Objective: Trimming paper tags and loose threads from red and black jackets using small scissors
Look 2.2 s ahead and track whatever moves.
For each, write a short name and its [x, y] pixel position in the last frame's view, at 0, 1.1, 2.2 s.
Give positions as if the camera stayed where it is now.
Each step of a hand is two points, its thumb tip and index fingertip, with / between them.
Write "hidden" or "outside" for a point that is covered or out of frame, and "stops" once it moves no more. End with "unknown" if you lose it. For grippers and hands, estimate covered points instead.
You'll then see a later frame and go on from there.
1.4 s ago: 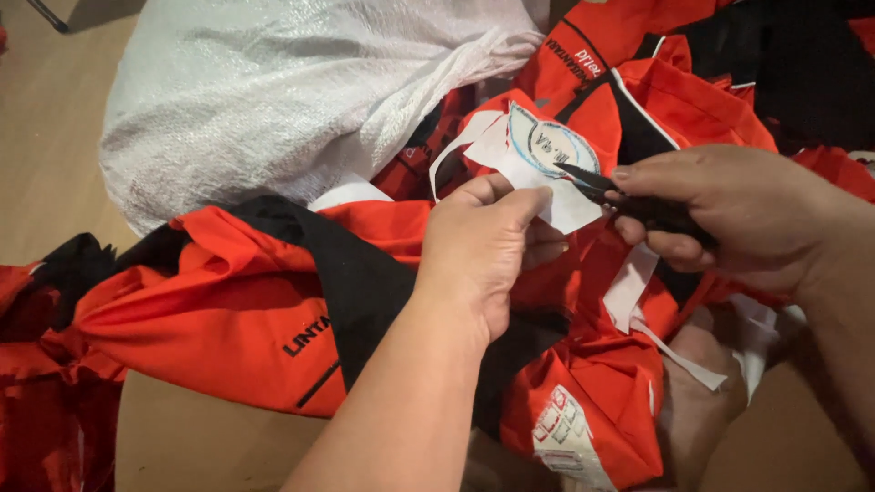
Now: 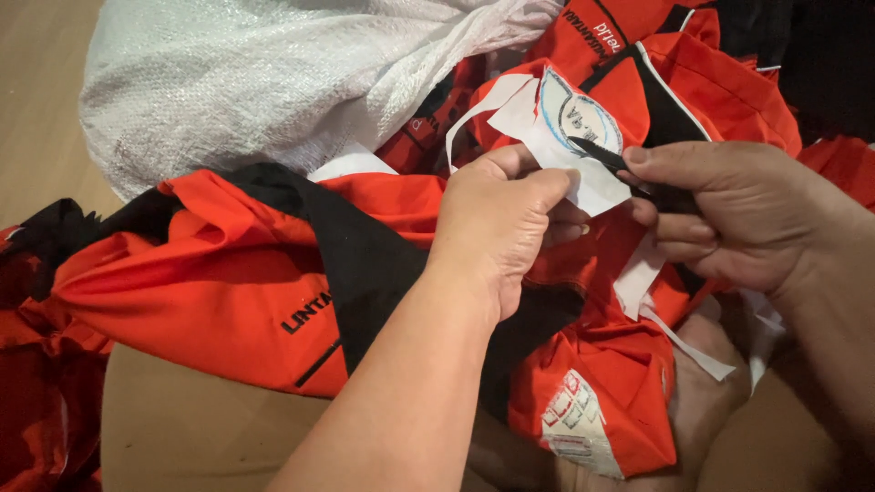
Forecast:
white backing paper piece: [563, 161] [591, 164] [595, 172]
left hand: [577, 177]/[574, 170] [598, 175]/[578, 175] [559, 108]/[551, 156]

